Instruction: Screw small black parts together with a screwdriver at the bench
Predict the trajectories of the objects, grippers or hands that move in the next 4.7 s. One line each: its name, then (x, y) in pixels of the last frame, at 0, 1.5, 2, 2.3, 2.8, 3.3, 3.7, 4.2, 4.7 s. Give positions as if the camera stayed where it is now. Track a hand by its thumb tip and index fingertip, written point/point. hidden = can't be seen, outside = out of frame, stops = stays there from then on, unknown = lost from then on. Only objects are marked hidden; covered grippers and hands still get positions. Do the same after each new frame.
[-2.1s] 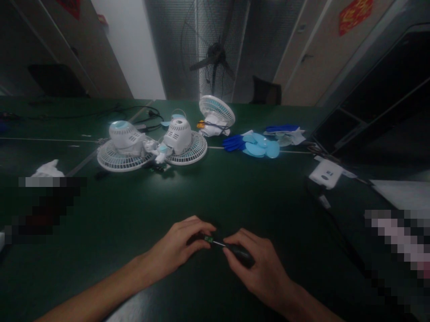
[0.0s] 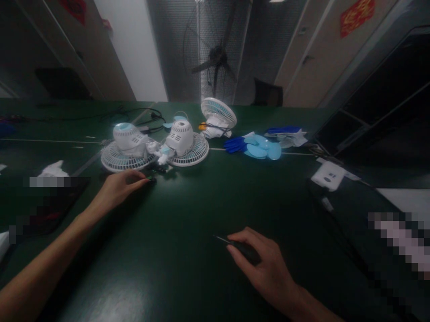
small black plastic housing: (150, 182) (152, 182) (161, 187) (203, 226) (204, 236) (205, 237) (206, 241) stops
left hand: (148, 183)/(143, 179) (151, 180)/(149, 182) (161, 187)/(161, 188) (199, 223)/(203, 224) (206, 240)/(214, 233) (208, 243)/(215, 238) (211, 247)/(214, 244) stops

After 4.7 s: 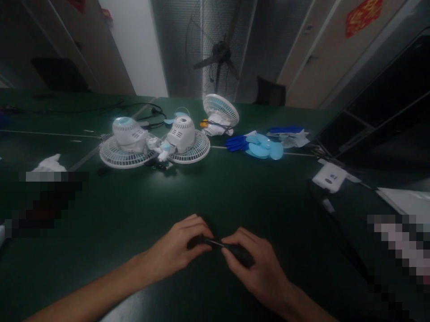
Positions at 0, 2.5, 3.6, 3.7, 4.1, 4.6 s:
small black plastic housing: (204, 241) (138, 171) stops
left hand: (211, 249)/(213, 244) (136, 174)/(132, 168) (139, 174)/(136, 168) stops

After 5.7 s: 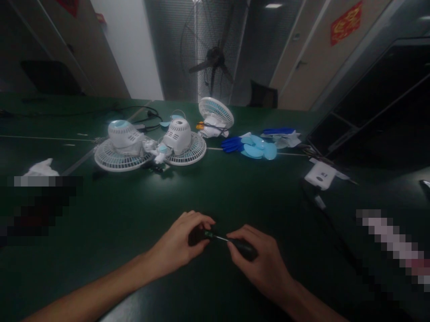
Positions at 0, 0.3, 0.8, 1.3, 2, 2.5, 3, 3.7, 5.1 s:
black-handled screwdriver: (239, 244) (238, 245) (235, 246) (238, 247) (256, 232) (262, 226) (258, 226) stops
small black plastic housing: (204, 233) (204, 235) (204, 235) (205, 237) (209, 241) (216, 230) (139, 183) stops
left hand: (206, 241)/(214, 226) (211, 242)/(213, 237) (212, 243)/(213, 238) (211, 243)/(212, 238) (211, 250)/(215, 241) (211, 238)/(217, 234) (143, 190)/(143, 182) (125, 182)/(125, 178) (131, 184)/(127, 179)
right hand: (232, 243)/(228, 243) (231, 244)/(226, 244) (226, 246)/(221, 245) (230, 246)/(225, 245) (246, 228)/(242, 226) (256, 219)/(251, 219) (253, 220)/(248, 219) (249, 220)/(245, 220) (248, 220)/(244, 221)

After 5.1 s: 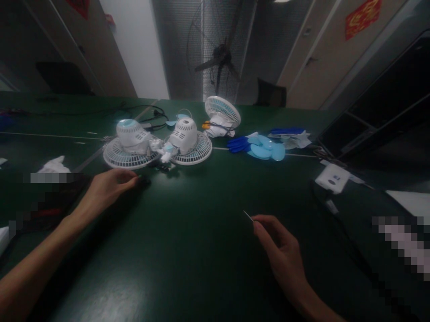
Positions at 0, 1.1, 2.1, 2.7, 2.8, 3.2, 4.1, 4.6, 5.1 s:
black-handled screwdriver: (264, 231) (264, 231) (263, 231) (262, 231) (262, 230) (262, 230) (244, 245) (242, 248) (247, 246)
small black plastic housing: (142, 182) (143, 181) (145, 183) (147, 183) (147, 183) (148, 185) (207, 232) (207, 236) (209, 237)
left hand: (138, 182)/(134, 178) (137, 180)/(135, 178) (139, 186)/(139, 182) (146, 183)/(145, 183) (147, 182)/(145, 184) (148, 188)/(147, 185) (210, 238)/(213, 234) (211, 243)/(214, 238) (209, 243)/(214, 238)
right hand: (256, 224)/(251, 224) (256, 224)/(251, 224) (256, 224)/(251, 224) (254, 225)/(250, 225) (254, 225)/(250, 225) (254, 225)/(250, 225) (236, 244)/(232, 243) (234, 247)/(230, 246) (236, 244)/(232, 241)

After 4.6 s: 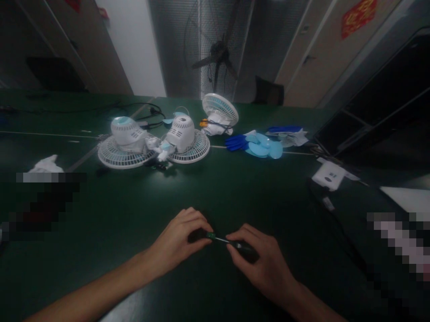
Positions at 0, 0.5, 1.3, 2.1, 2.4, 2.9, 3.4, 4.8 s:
small black plastic housing: (205, 234) (207, 236) (141, 178) (143, 176) (145, 177) (144, 176) (144, 175) (204, 237)
left hand: (210, 241)/(212, 236) (207, 242)/(212, 237) (136, 184)/(138, 176) (141, 177)/(138, 172) (145, 178)/(143, 174) (142, 177)/(140, 175) (143, 175)/(139, 174) (206, 243)/(215, 233)

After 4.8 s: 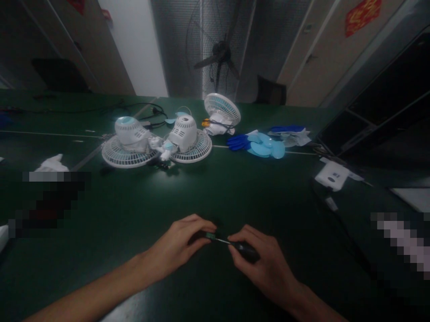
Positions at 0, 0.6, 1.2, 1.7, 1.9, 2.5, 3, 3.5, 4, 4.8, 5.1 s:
small black plastic housing: (206, 235) (177, 187) (134, 169) (135, 168) (138, 170) (149, 174) (206, 233) (208, 238) (163, 181) hidden hidden
small green circuit board: (210, 235) hidden hidden hidden hidden hidden (210, 234) (195, 229) (181, 224) hidden hidden
left hand: (208, 242)/(217, 232) (170, 194)/(177, 188) (131, 173)/(133, 166) (133, 173)/(131, 165) (135, 173)/(133, 165) (150, 178)/(151, 172) (208, 241)/(216, 228) (209, 244)/(217, 234) (158, 186)/(160, 180) (161, 198)/(160, 197) (132, 172)/(128, 169)

